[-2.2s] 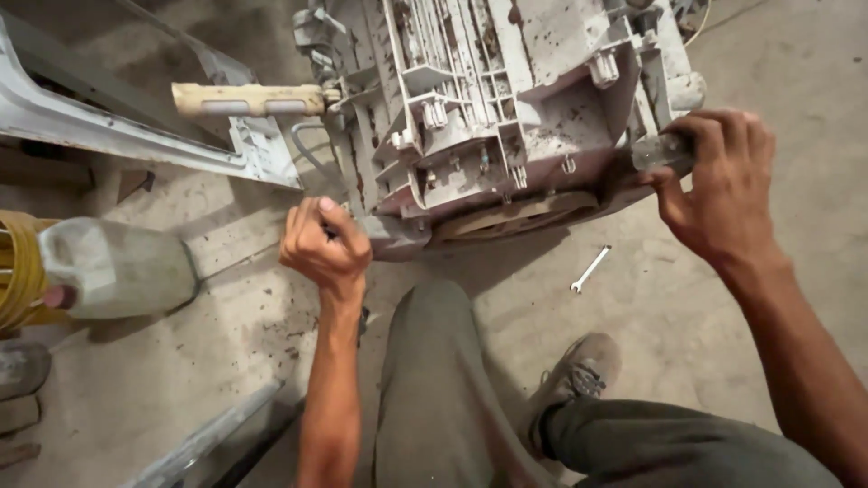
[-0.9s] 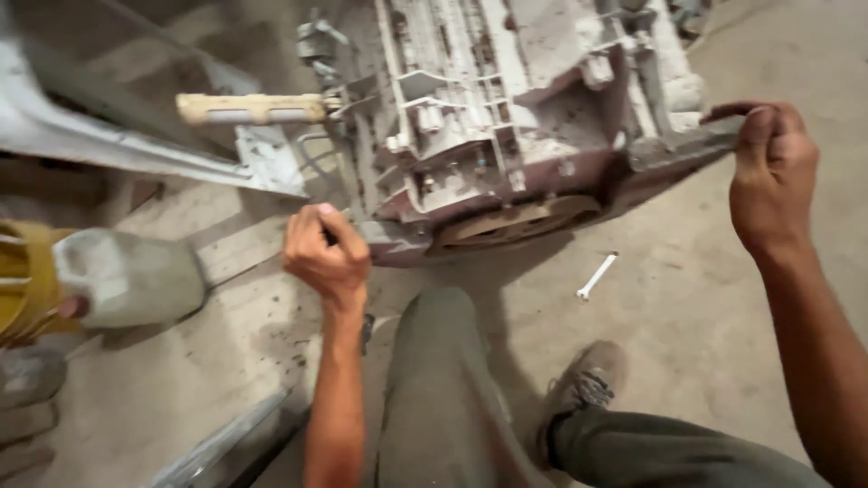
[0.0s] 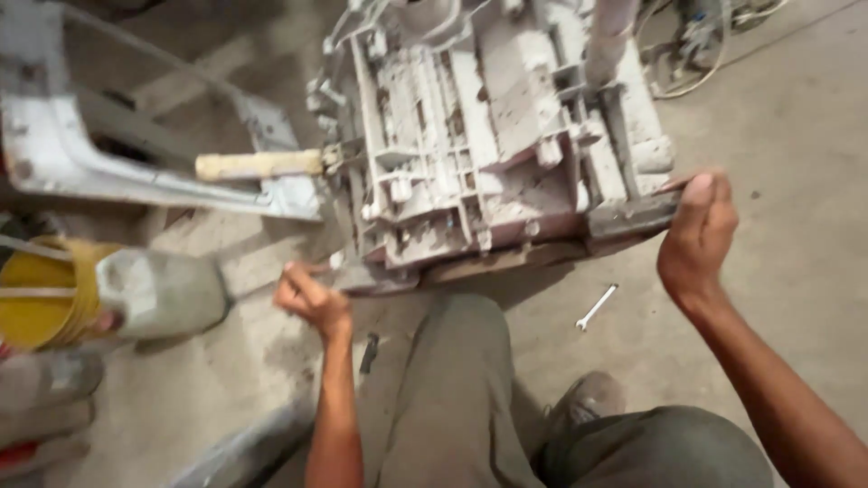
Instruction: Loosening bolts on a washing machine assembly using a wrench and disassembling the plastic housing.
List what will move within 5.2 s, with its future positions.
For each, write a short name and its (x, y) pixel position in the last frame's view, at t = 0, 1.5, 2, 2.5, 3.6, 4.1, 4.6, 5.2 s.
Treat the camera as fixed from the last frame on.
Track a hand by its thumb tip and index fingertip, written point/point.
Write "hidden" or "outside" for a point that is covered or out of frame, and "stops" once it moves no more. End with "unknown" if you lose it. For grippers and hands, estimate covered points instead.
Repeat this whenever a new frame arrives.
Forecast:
curved gray counterweight: (570, 255) (567, 284) (534, 291) (600, 317) (530, 294) (397, 386) (286, 422) (250, 459)
left hand: (288, 266)/(325, 273) (337, 320)/(366, 333) (341, 308)/(365, 320) (327, 270)/(343, 283) (292, 399)/(292, 428) outside outside outside
right hand: (704, 181)/(669, 194) (776, 273)/(727, 277) (760, 238)/(703, 254) (792, 202)/(773, 200) (655, 372)/(647, 342) outside (259, 442)/(289, 453) outside

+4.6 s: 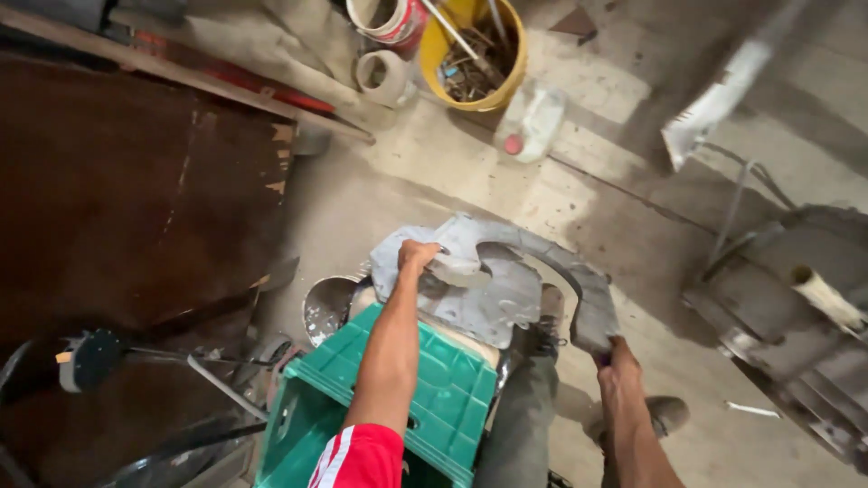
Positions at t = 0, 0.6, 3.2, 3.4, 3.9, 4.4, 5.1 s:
curved gray counterweight: (542, 248) (500, 236) (479, 219) stops
white plastic washing machine tub: (803, 325) (803, 325) (803, 325) (803, 325) outside outside outside
left hand: (439, 251)/(425, 251) (393, 244)/(380, 246) outside outside outside outside/(859, 296) (823, 376)/(809, 342)
right hand: (619, 332)/(615, 343) (560, 296)/(566, 311) outside outside outside outside outside

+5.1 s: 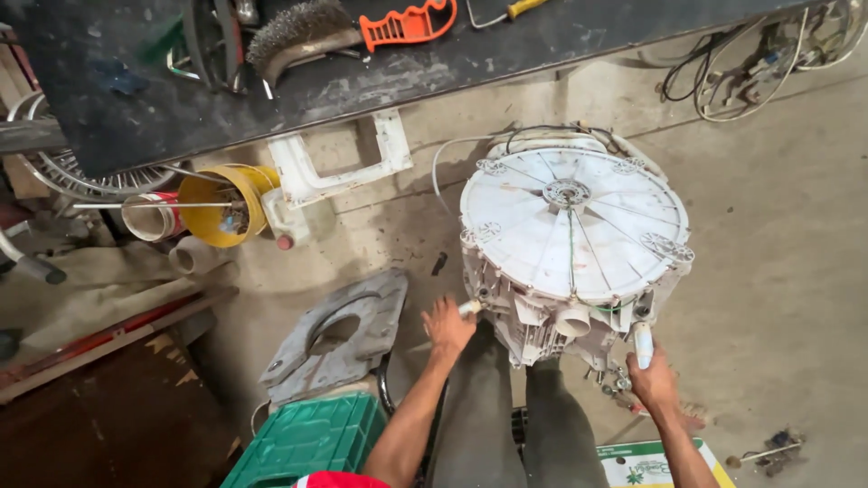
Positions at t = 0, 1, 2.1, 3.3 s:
white plastic washing machine tub: (572, 247) (567, 252) (593, 215) (608, 227)
left hand: (470, 313)/(453, 299) (488, 332)/(476, 319) (494, 418)/(478, 408) outside
right hand: (633, 358)/(648, 344) (630, 355)/(648, 341) (673, 230)/(662, 246) outside

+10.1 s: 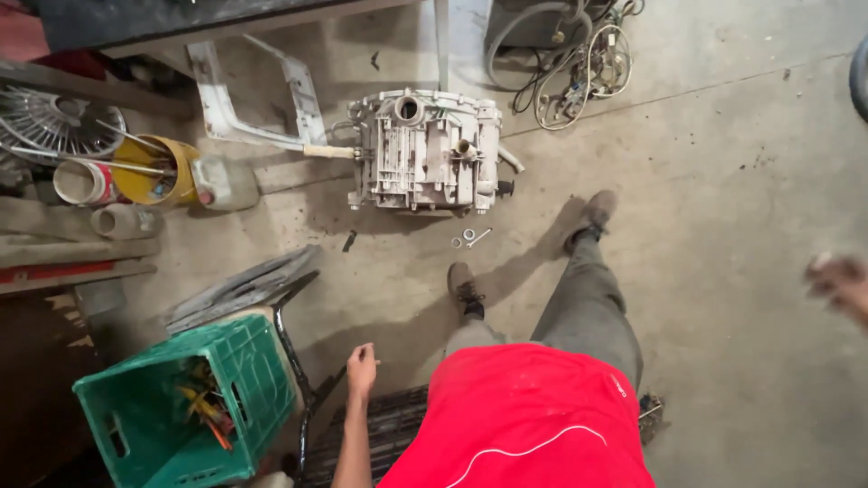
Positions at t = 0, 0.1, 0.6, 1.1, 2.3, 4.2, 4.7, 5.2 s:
shiny metal ring: (469, 235) (469, 235) (469, 235) (469, 235) (425, 271) hidden hidden hidden
thin metal ring: (456, 243) (456, 243) (456, 243) (456, 243) (419, 280) hidden hidden (379, 249)
left hand: (369, 347)/(373, 343) (371, 347)/(374, 345) (418, 358)/(420, 357) (391, 391)/(395, 386) (427, 278)/(420, 276) (359, 227)/(355, 225) (341, 246)/(341, 236) (378, 257)/(377, 253)
right hand: (814, 267)/(812, 268) (776, 315)/(767, 322) (695, 351)/(688, 361) (609, 284)/(613, 289) (434, 270)/(430, 259) unknown

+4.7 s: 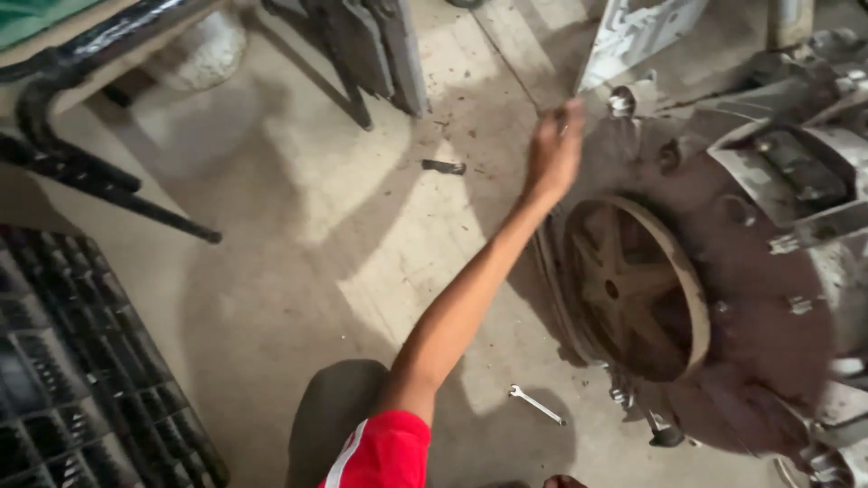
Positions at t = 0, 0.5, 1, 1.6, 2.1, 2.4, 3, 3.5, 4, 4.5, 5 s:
shiny metal ring: hidden hidden (587, 467) (643, 428) (677, 450) (667, 446) outside outside outside outside outside
thin metal ring: hidden (549, 225) (526, 320) (621, 410) (671, 447) (657, 445) outside outside outside outside outside
left hand: (577, 104)/(582, 114) (554, 219)/(550, 221) (527, 318)/(530, 320) (641, 427)/(642, 409) outside outside outside outside outside outside outside

